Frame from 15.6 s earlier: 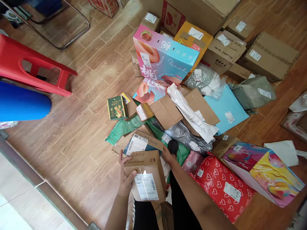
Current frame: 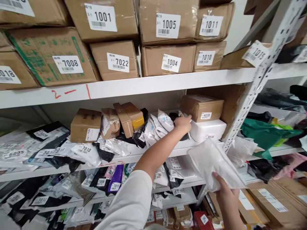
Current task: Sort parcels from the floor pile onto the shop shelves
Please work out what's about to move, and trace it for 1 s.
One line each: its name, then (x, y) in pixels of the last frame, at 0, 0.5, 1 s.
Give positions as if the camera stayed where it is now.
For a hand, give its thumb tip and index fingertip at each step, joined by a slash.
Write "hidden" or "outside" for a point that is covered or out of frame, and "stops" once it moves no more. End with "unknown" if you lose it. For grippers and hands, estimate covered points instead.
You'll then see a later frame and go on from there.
left hand: (189, 124)/(189, 119) (185, 129)/(183, 124) (183, 129)/(182, 125)

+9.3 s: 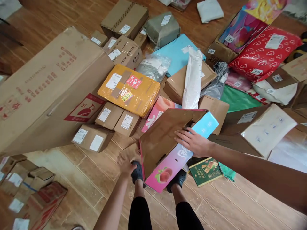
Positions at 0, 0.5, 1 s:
pink and blue peach gift box: (174, 146) (157, 157) (142, 174)
small crumpled brown parcel: (129, 156) (112, 149) (74, 160)
left hand: (133, 160)/(124, 150) (113, 158)/(108, 147) unknown
right hand: (190, 150)/(174, 140) (163, 171)/(160, 151) (144, 194)/(149, 170)

